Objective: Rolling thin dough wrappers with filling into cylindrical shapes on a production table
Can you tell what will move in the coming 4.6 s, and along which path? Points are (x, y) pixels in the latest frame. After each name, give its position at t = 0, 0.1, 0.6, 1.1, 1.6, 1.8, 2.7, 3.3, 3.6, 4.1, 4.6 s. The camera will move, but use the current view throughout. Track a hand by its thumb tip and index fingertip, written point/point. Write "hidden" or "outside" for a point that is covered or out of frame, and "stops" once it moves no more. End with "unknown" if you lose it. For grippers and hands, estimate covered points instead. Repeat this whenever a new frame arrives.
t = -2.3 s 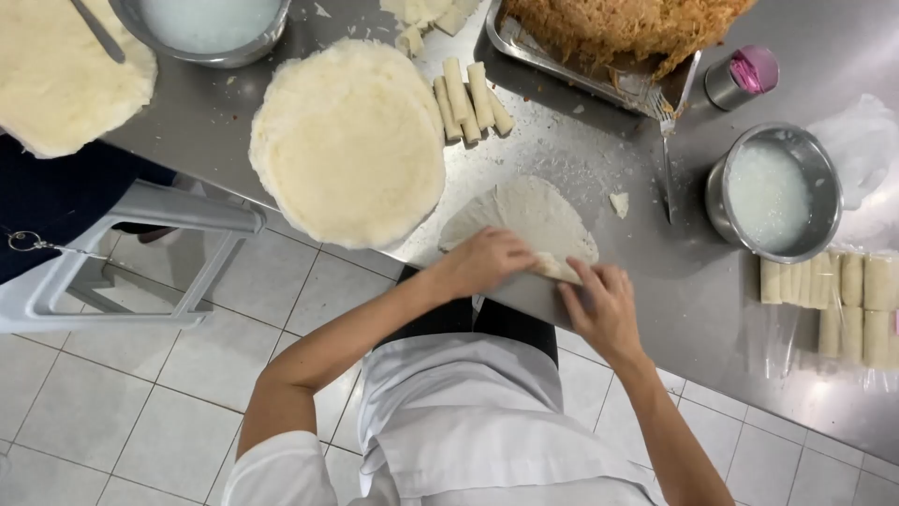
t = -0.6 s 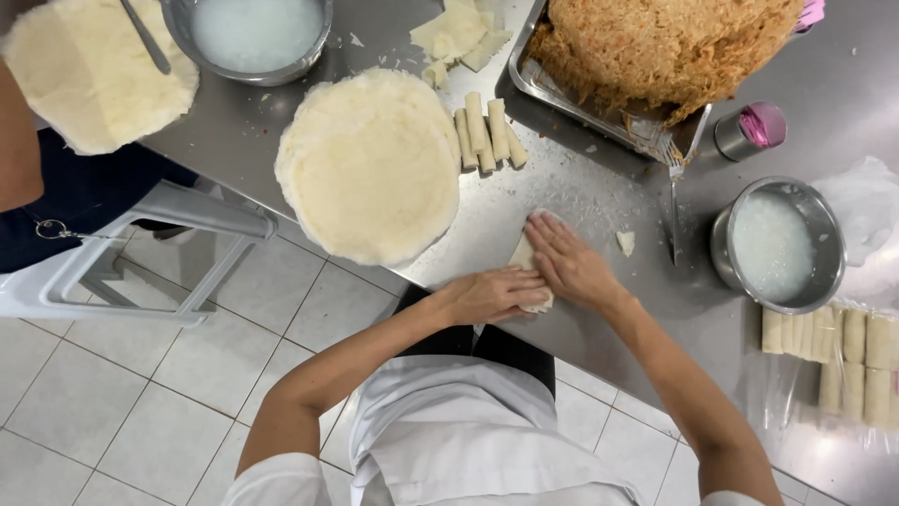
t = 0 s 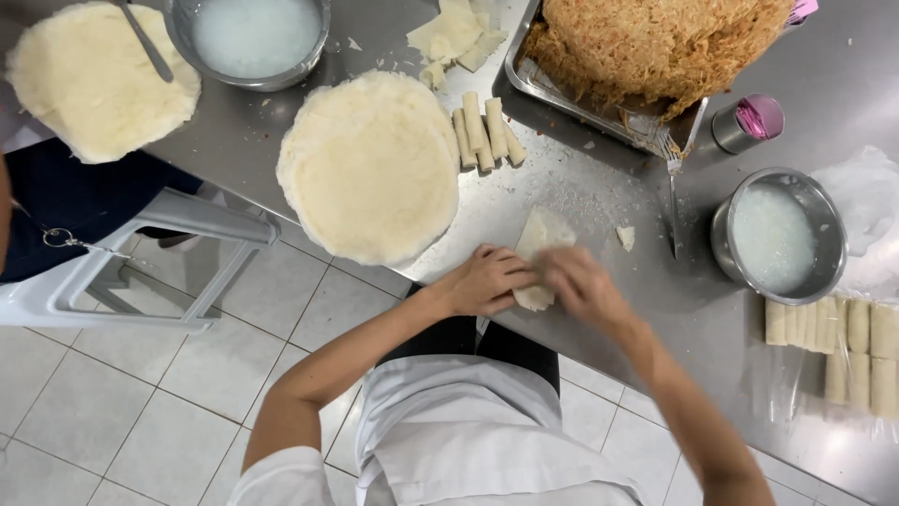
filled spring roll wrapper: (541, 259) (539, 262) (542, 255) (545, 241) (550, 221) (537, 260) (482, 118) stops
thin spring roll wrapper: hidden hidden hidden hidden hidden hidden hidden (372, 172) (452, 218) (548, 281) (552, 281)
thin stack of round wrappers: hidden hidden hidden hidden hidden hidden hidden (372, 173) (453, 219) (548, 282) (554, 287)
left hand: (520, 295)/(542, 280) (516, 300)/(533, 283) (536, 246)/(541, 240) (544, 241)/(542, 237) (542, 233)/(555, 213) (526, 263)/(543, 244) (508, 142)/(473, 89) (473, 236)/(460, 192) (500, 265)/(506, 228) (424, 267)/(442, 265) (527, 322)/(489, 247)
right hand: (550, 280)/(541, 257) (533, 313)/(533, 282) (561, 252)/(556, 239) (559, 247)/(557, 238) (569, 236)/(567, 224) (556, 272)/(554, 262) (596, 257)/(591, 243) (665, 305)/(664, 285) (670, 312)/(671, 294) (501, 329)/(494, 318) (550, 290)/(544, 276)

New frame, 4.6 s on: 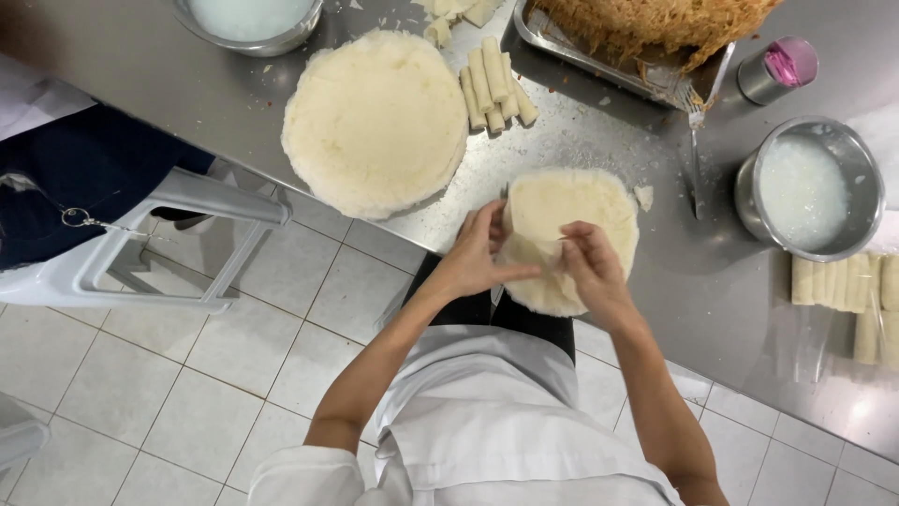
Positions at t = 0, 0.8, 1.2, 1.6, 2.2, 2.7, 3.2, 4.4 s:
thin spring roll wrapper: (569, 236) (576, 217) (585, 271) (531, 300) (554, 242) stops
metal fork: (695, 150) (695, 150) (695, 150) (695, 150) (694, 128) (807, 18) (740, 68) (604, 268)
thin stack of round wrappers: (570, 245) (556, 221) (375, 124) stops
left hand: (543, 278)/(502, 205) (500, 176)/(508, 161) (560, 270)/(531, 171) (541, 242)/(518, 260) (565, 234)/(568, 217) (480, 195)/(481, 183) (483, 195)/(485, 183) (507, 311)/(534, 222)
right hand: (567, 247)/(560, 233) (650, 190)/(660, 189) (593, 251)/(590, 253) (612, 321)/(623, 322) (676, 162)/(714, 138) (814, 10)/outside (732, 71)/(734, 52) (595, 266)/(586, 261)

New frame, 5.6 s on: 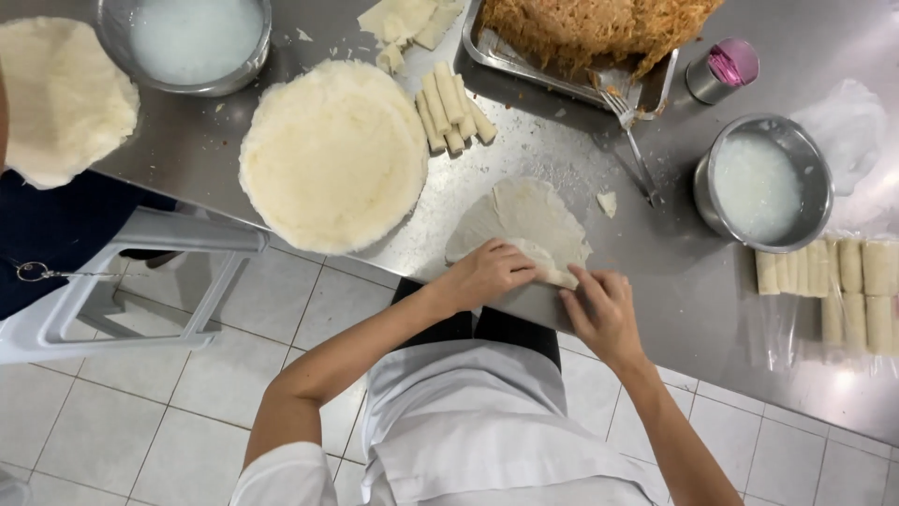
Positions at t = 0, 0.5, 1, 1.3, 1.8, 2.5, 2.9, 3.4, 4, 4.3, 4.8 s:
thin spring roll wrapper: (520, 233) (519, 234) (540, 238) (534, 238) (529, 244) (534, 233) (537, 227) (543, 218) (541, 204) stops
left hand: (531, 280)/(533, 276) (453, 269)/(465, 260) (524, 284)/(537, 278) (525, 290)/(544, 280) (523, 288)/(550, 285) (515, 270)/(511, 259) (529, 235)/(522, 232) (542, 205)/(546, 197) (538, 215)/(543, 197) (537, 205)/(544, 199) (535, 212)/(544, 188)
right hand: (566, 292)/(569, 268) (535, 292)/(525, 280) (727, 180)/(733, 229) (558, 250)/(553, 221) (522, 238)/(511, 210) (539, 281)/(536, 267) (553, 239)/(548, 232) (558, 211)/(554, 205) (555, 213)/(554, 200) (561, 214)/(555, 208) (560, 212)/(557, 209)

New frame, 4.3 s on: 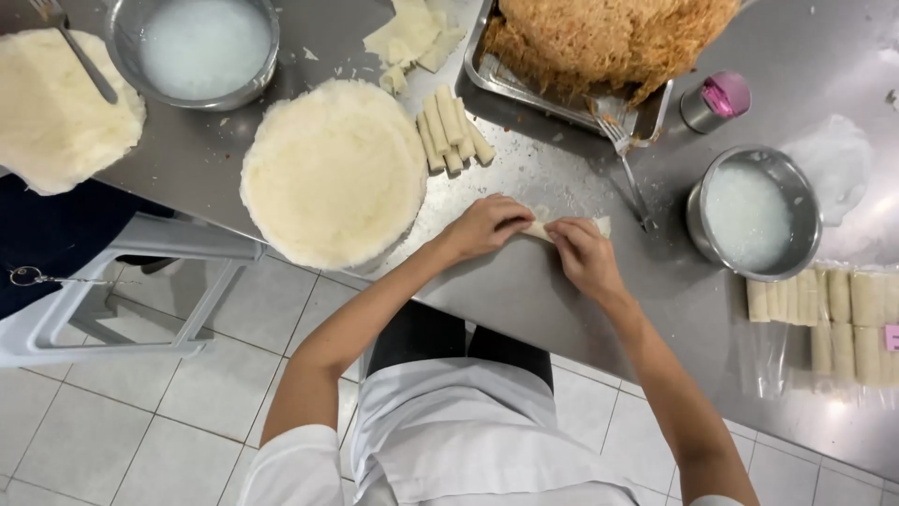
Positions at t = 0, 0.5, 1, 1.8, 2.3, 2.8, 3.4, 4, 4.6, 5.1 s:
thin spring roll wrapper: (537, 229) (535, 223) (521, 247) (497, 147) stops
thin spring roll wrapper: hidden hidden hidden (336, 174) (530, 282) (508, 274) (529, 286) (519, 302) (693, 290) (524, 322)
thin stack of round wrappers: (333, 174) (333, 174) (333, 174) (329, 179) (526, 287) (514, 282) (532, 295) (511, 321) (343, 180) (339, 176)
left hand: (530, 224)/(538, 219) (528, 231)/(537, 207) (513, 253)/(523, 225) (414, 237)/(387, 184) (555, 323)/(558, 286) (430, 308)/(441, 301) (488, 325)/(472, 294) (467, 307)/(487, 276) (343, 204)/(281, 167) (503, 339)/(505, 312)
right hand: (554, 234)/(548, 228) (552, 232)/(550, 229) (533, 256)/(529, 241) (507, 173)/(507, 164) (619, 247)/(618, 237) (470, 325)/(463, 310) (565, 279)/(528, 283) (566, 282)/(559, 268) (732, 293)/(711, 282) (578, 355)/(577, 353)

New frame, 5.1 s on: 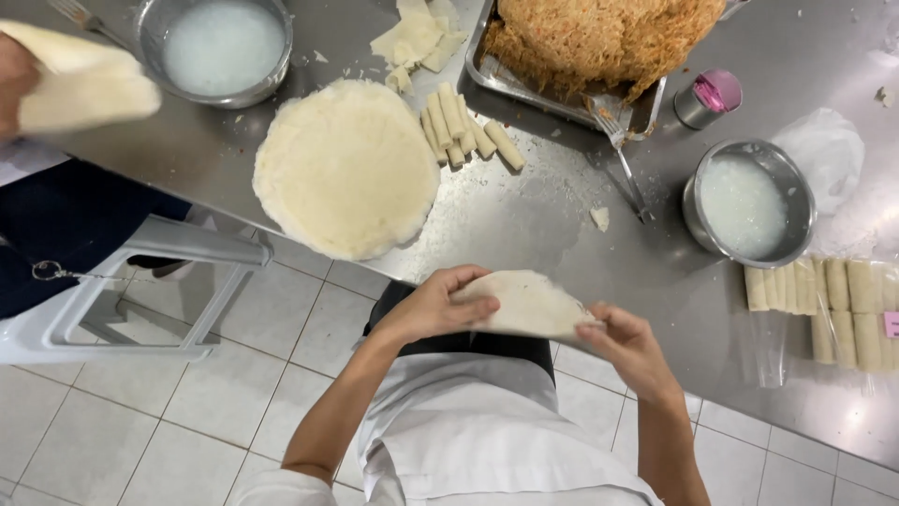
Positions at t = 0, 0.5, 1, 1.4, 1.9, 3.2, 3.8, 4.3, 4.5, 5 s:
thin spring roll wrapper: (525, 305) (534, 247) (527, 250) stops
metal fork: (624, 163) (624, 163) (624, 163) (624, 163) (736, 77) (661, 107) (642, 121) (641, 145) (578, 265) (561, 289)
left hand: (504, 311)/(507, 289) (532, 199)/(538, 161) (490, 321)/(525, 294) (511, 315)/(504, 306) (471, 240)/(474, 223) (469, 235)/(469, 229) (472, 233)/(472, 227) (474, 233)/(471, 219) (496, 316)/(509, 290) (505, 311)/(500, 308)
right hand: (578, 332)/(577, 330) (612, 246)/(617, 230) (632, 198)/(645, 170) (522, 207)/(530, 177) (734, 96)/(732, 71) (673, 108)/(650, 104) (651, 131)/(638, 120) (651, 164)/(641, 158) (591, 283)/(579, 266) (568, 293)/(559, 289)

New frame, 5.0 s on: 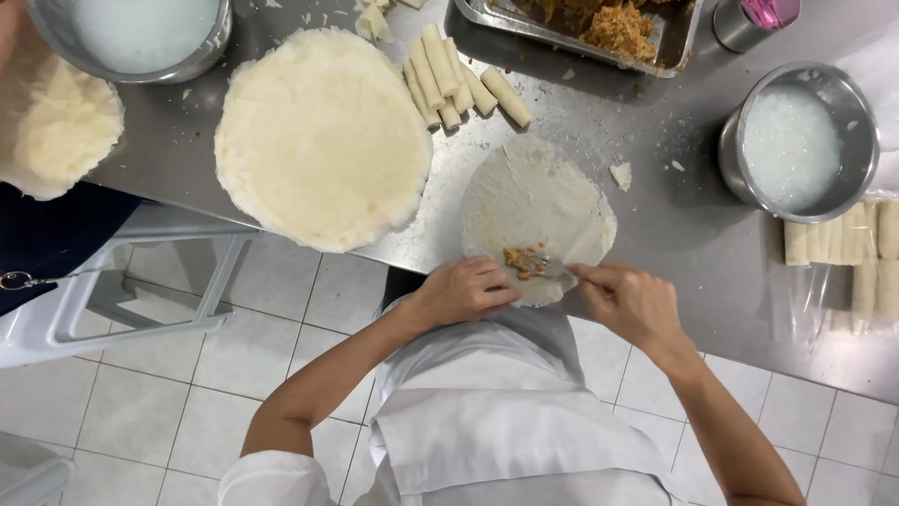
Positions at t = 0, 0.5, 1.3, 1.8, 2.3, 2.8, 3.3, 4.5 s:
thin spring roll wrapper: (538, 221) (536, 215) (536, 205) (540, 205) (542, 202) (539, 203) (541, 202) (549, 167)
metal fork: (576, 274) (672, 88) (670, 108) stops
left hand: (514, 302)/(508, 296) (530, 274)/(529, 270) (544, 251)/(549, 241) (509, 253)/(521, 248) (537, 258)/(551, 234) (532, 263)/(547, 251) (517, 252)/(527, 234) (549, 148)/(542, 143)
right hand: (584, 279)/(573, 272) (666, 137)/(670, 90) (586, 262)/(583, 246) (543, 264)/(536, 247) (717, 160)/(720, 134) (540, 188)/(531, 156) (546, 259)/(541, 239) (565, 150)/(559, 144)

